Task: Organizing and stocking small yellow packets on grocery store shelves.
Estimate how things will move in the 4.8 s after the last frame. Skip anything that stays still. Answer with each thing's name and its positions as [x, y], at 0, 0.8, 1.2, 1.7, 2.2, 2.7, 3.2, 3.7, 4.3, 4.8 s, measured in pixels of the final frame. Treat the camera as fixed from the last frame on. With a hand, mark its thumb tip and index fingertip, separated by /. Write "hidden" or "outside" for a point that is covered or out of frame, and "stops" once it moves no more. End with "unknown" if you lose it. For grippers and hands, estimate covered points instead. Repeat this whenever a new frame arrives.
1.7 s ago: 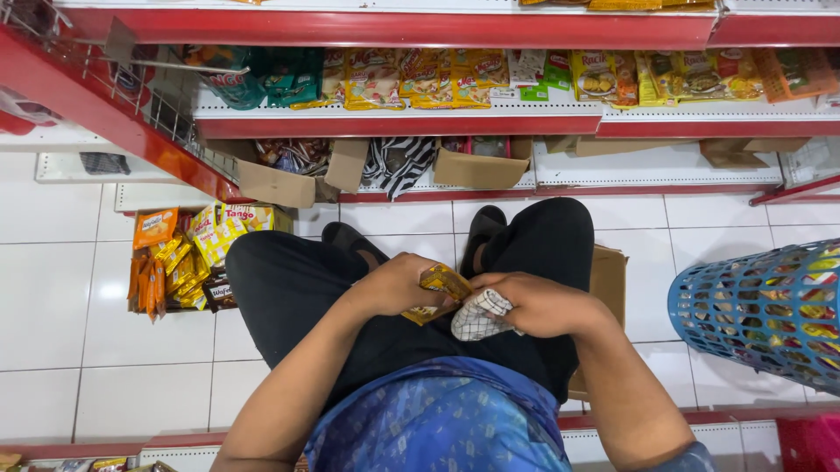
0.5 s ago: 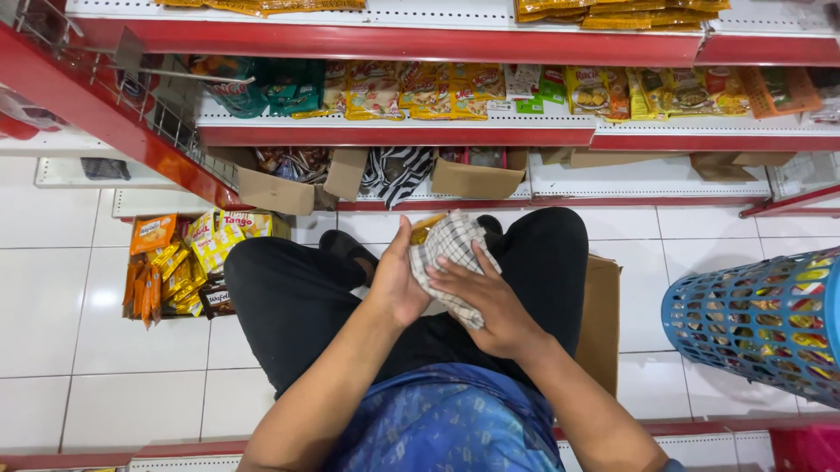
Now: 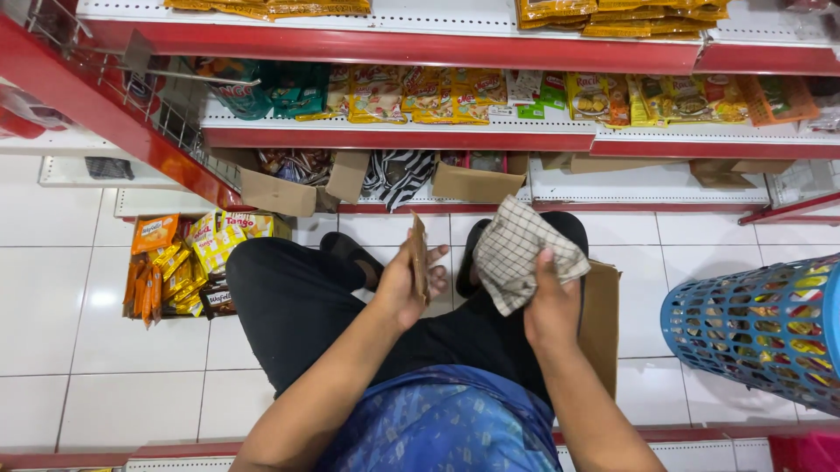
yellow-brown coffee packet: [419, 258] [431, 239] [468, 186] [445, 9] outside outside outside outside stops
white checkered cloth: [521, 252] [453, 326] [485, 258] [484, 125] [413, 120] [420, 102] [424, 103] [427, 133] [431, 170] [462, 292]
left hand: [409, 233]/[423, 234] [409, 226]/[409, 215] [445, 207]/[446, 184] [443, 38]/[437, 16] outside outside outside outside [421, 245]/[393, 202] [466, 288]/[463, 276]
right hand: [546, 251]/[536, 235] [467, 292]/[453, 276] [513, 218]/[485, 212] [514, 94]/[497, 85] [436, 117]/[444, 52] [429, 112]/[436, 46] [429, 116]/[436, 50] [429, 117]/[438, 58] [440, 177]/[449, 134] [612, 299]/[580, 294]

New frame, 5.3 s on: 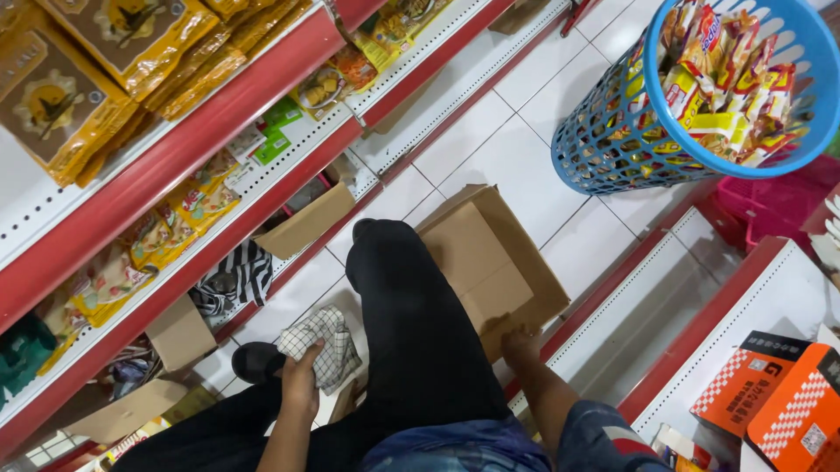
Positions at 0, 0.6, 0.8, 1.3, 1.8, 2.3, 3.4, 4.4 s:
white checkered cloth: [323, 345] [324, 341] [327, 335] [331, 334] [331, 333] [344, 302] [424, 294] [409, 297]
empty open cardboard box: [488, 269] [481, 265] [493, 267] [534, 258] [537, 279] [535, 282] [567, 298] [567, 298]
left hand: [320, 342]/[316, 331] [328, 337]/[318, 326] [332, 331]/[323, 323] [334, 329]/[327, 321] [335, 328]/[327, 322] [344, 297]/[341, 286] [434, 292]/[436, 285] [407, 307]/[410, 294]
right hand: [507, 343]/[507, 338] [472, 363]/[476, 353] [470, 358]/[473, 349] [458, 299]/[470, 298] [459, 308]/[477, 304] [479, 315]/[499, 297] [518, 278]/[544, 259] [484, 306]/[531, 273]

